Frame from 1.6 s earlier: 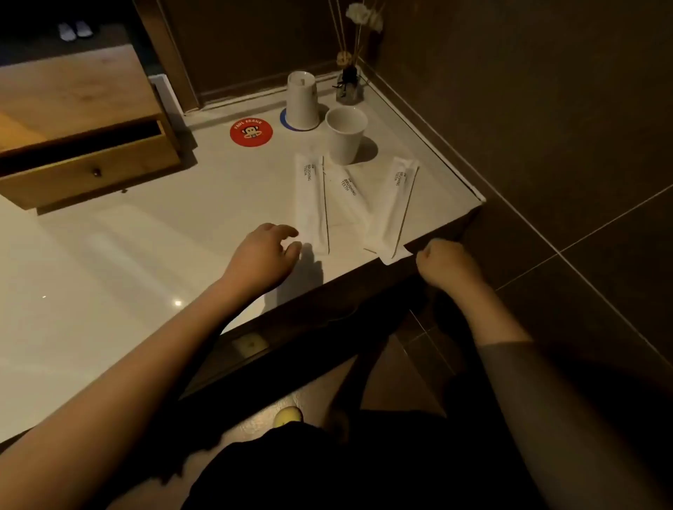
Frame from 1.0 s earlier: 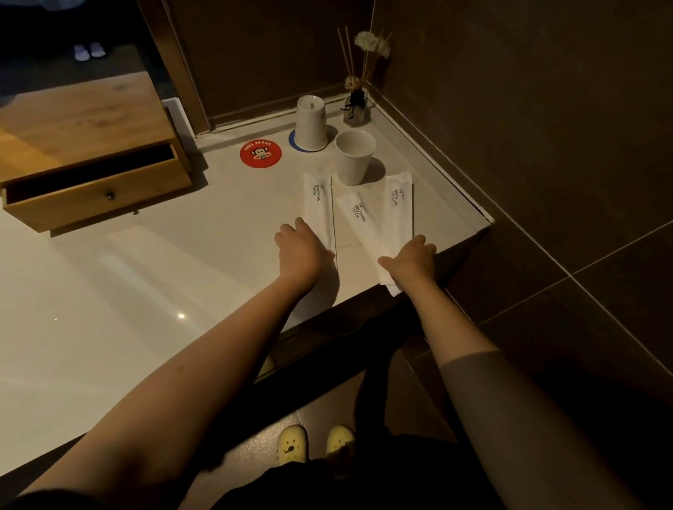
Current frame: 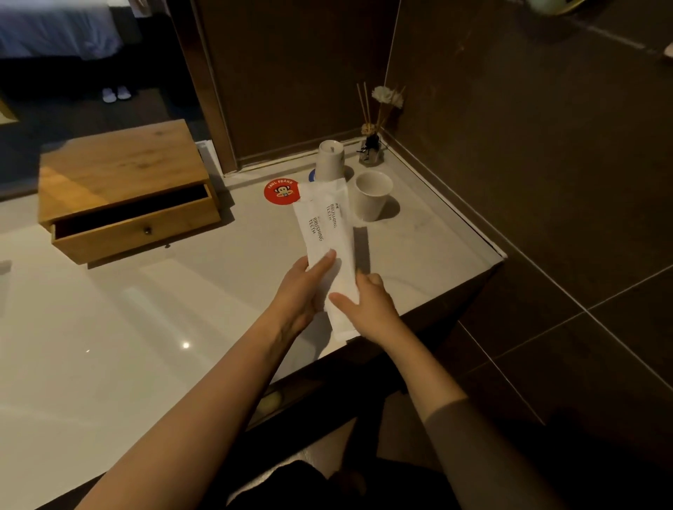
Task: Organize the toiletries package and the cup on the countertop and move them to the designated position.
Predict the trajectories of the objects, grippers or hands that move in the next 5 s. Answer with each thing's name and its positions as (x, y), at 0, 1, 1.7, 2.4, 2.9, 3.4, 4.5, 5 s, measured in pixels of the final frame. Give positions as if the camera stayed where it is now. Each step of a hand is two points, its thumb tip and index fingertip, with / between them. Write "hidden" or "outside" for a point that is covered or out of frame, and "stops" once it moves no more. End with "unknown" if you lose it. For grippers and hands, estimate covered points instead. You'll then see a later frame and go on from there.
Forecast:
white toiletries packet: (339, 258) (316, 236) (297, 216) (257, 215) (241, 218) (236, 218) (213, 216) (143, 231)
white cup: (371, 196) (373, 194) (346, 185) (296, 161) (280, 174) stops
wooden drawer with knob: (141, 224) (141, 224) (141, 224) (141, 224) (141, 224) (141, 224) (141, 224) (156, 220)
left hand: (335, 253)/(339, 252) (323, 227)/(312, 224) (304, 208)/(289, 209) (262, 203)/(247, 204) (246, 206)/(235, 206) (239, 207)/(229, 208) (214, 202)/(203, 202) (144, 209)/(122, 213)
right hand: (331, 289)/(347, 268) (357, 216)/(386, 203) (338, 203)/(352, 189) (300, 170)/(314, 148) (272, 181)/(277, 148) (276, 187)/(287, 165) (279, 186)/(291, 156) (198, 215)/(184, 190)

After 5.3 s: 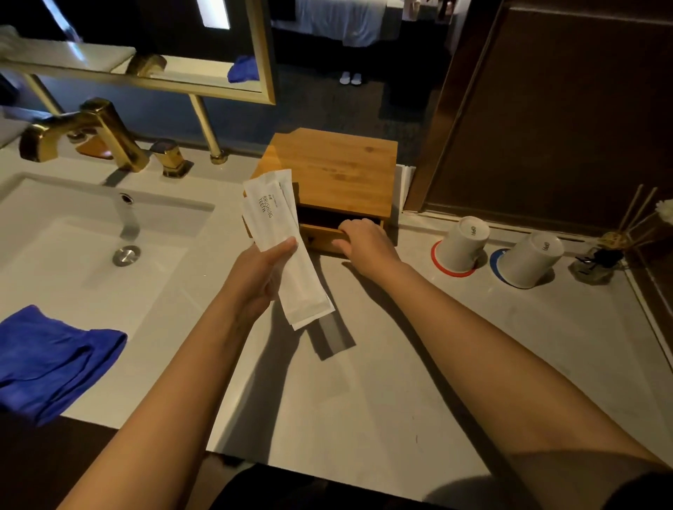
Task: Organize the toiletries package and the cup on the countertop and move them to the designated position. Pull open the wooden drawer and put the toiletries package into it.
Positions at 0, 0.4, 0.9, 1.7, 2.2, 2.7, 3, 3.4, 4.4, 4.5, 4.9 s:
white toiletries packet: (287, 253) (268, 248) (213, 255) (203, 250) (182, 244) (192, 239) (231, 254) (265, 256) (304, 253) stops
white toiletries packet: hidden hidden hidden hidden hidden hidden hidden (237, 249) (189, 263) (193, 266) (205, 267)
white toiletries packet: hidden hidden hidden hidden hidden hidden hidden hidden (150, 208) (154, 210) (171, 211)
wooden drawer with knob: (317, 233) (318, 232) (311, 232) (311, 254) (307, 274) (304, 280) stops
left hand: (297, 238)/(284, 226) (269, 230)/(266, 227) (205, 235)/(208, 232) (196, 228)/(196, 225) (180, 229)/(172, 219) (193, 230)/(189, 220) (232, 244)/(232, 236) (252, 249)/(253, 244) (173, 249)/(178, 240) (178, 252)/(181, 243) (190, 252)/(189, 245)
right hand: (333, 239)/(337, 235) (332, 232)/(339, 238) (327, 239)/(336, 242) (317, 283)/(326, 282) (305, 321)/(316, 323) (305, 343)/(316, 343) (298, 282)/(302, 278) (279, 273)/(287, 264) (328, 250)/(325, 245) stops

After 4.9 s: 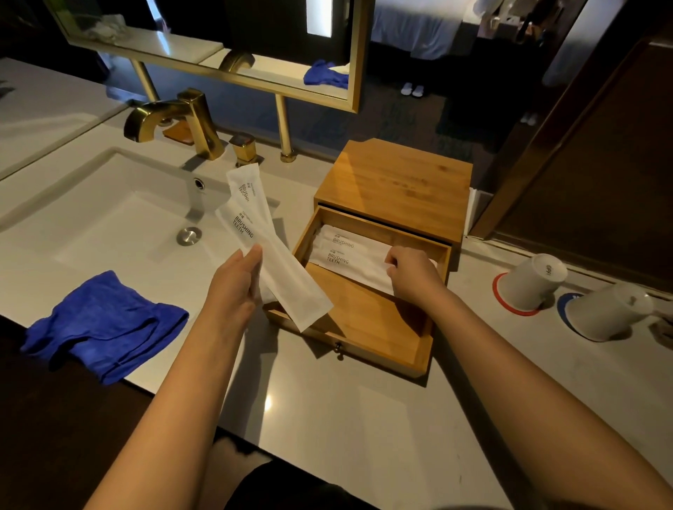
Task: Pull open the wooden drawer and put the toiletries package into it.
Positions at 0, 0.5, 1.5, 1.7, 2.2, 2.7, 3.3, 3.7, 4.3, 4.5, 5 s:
white toiletries packet: (274, 264) (281, 263) (286, 263) (286, 263) (321, 267) (374, 250) (366, 294) (356, 294) stops
white toiletries packet: (253, 206) (261, 208) (264, 211) (264, 210) (287, 216) (268, 242) (262, 252) stops
left hand: (263, 247)/(265, 241) (270, 247)/(271, 240) (271, 248)/(271, 242) (270, 249)/(270, 242) (307, 243)/(308, 237) (274, 255)/(272, 253) (267, 261)/(259, 260) stops
right hand: (391, 266)/(385, 261) (388, 270)/(382, 265) (365, 287)/(355, 276) (369, 286)/(355, 278) (321, 265)/(323, 260) (386, 251)/(375, 247) (390, 285)/(378, 270) (375, 290)/(365, 286) (356, 295)/(348, 272) (346, 305)/(333, 276) (347, 306)/(332, 279)

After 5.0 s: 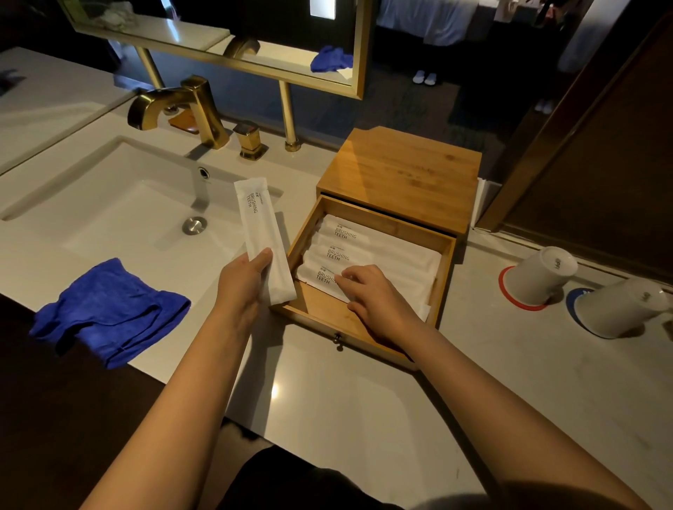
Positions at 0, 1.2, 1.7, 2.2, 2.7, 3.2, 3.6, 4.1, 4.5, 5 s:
white toiletries packet: (265, 241) (302, 214) (323, 234) (374, 304) (353, 316) (352, 313) (349, 312) (350, 312) (365, 226) (365, 226)
left hand: (268, 249)/(261, 249) (311, 234)/(321, 229) (297, 243)/(296, 229) (286, 259)/(290, 257) (283, 259)/(285, 257) (282, 260)/(285, 255) (284, 260)/(284, 256) (283, 258)/(285, 255) (284, 258)/(291, 261) (352, 183)/(356, 169)
right hand: (348, 297)/(334, 270) (322, 248)/(320, 246) (358, 259)/(355, 262) (415, 304)/(411, 310) (383, 321)/(389, 327) (391, 313)/(383, 308) (354, 316)/(338, 293) (349, 311)/(342, 297) (343, 334)/(338, 324) (344, 331)/(350, 333)

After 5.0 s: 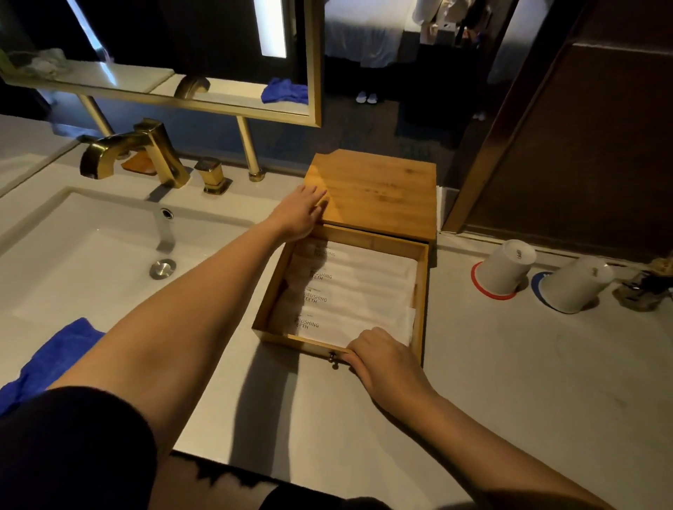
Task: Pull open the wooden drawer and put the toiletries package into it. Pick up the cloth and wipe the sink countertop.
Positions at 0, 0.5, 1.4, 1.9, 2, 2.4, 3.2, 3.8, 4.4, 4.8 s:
wooden drawer with knob: (346, 300) (351, 279) (355, 262) (354, 262) (357, 255) (360, 243) stops
blue cloth: (55, 360) (55, 360) (55, 360) (55, 360) (55, 360) (55, 360) (55, 360) (102, 350) (170, 355) (360, 342)
left hand: (324, 206)/(325, 192) (330, 204)/(332, 185) (332, 208)/(332, 186) (332, 208)/(332, 186) (332, 210)/(333, 187) (331, 211)/(332, 188) (240, 271)/(235, 240) (130, 381)/(101, 360) (136, 396)/(143, 373) (365, 386)/(375, 369)
right hand: (341, 351)/(347, 353) (357, 309)/(361, 311) (364, 272)/(369, 270) (346, 277)/(342, 280) (350, 266)/(349, 268) (359, 241)/(359, 248) (313, 297)/(315, 287) (281, 441)/(275, 415) (276, 423)/(270, 398) (365, 397)/(365, 371)

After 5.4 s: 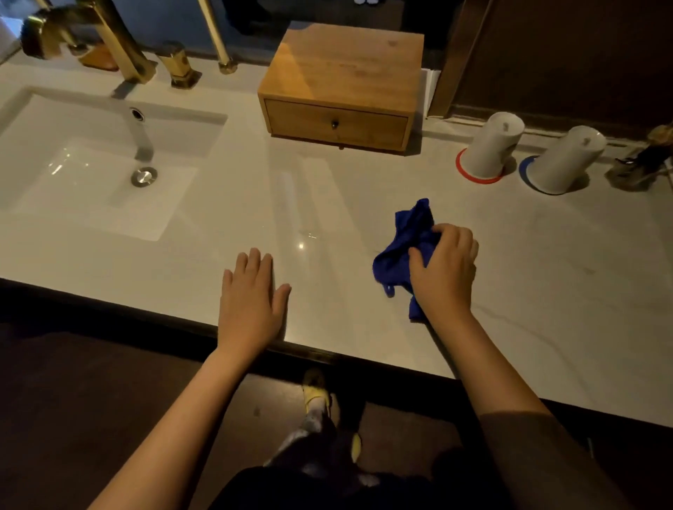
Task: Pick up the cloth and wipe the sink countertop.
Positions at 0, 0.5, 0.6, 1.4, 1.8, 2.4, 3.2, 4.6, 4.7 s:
blue cloth: (412, 256) (400, 254) (402, 252) (395, 246) (386, 239) (325, 215) (272, 176) (281, 254) (275, 255)
left hand: (283, 280)/(267, 257) (282, 282)/(263, 254) (282, 283)/(264, 254) (282, 281)/(266, 257) (281, 280)/(268, 265) (158, 243)/(152, 209) (101, 232)/(94, 212) (112, 238)/(96, 212) (111, 238)/(95, 212)
right hand: (416, 248)/(433, 231) (378, 255)/(397, 230) (379, 250)/(399, 228) (360, 233)/(372, 209) (345, 219)/(369, 205) (267, 191)/(291, 172) (202, 157)/(218, 133) (194, 238)/(231, 222) (186, 239)/(224, 222)

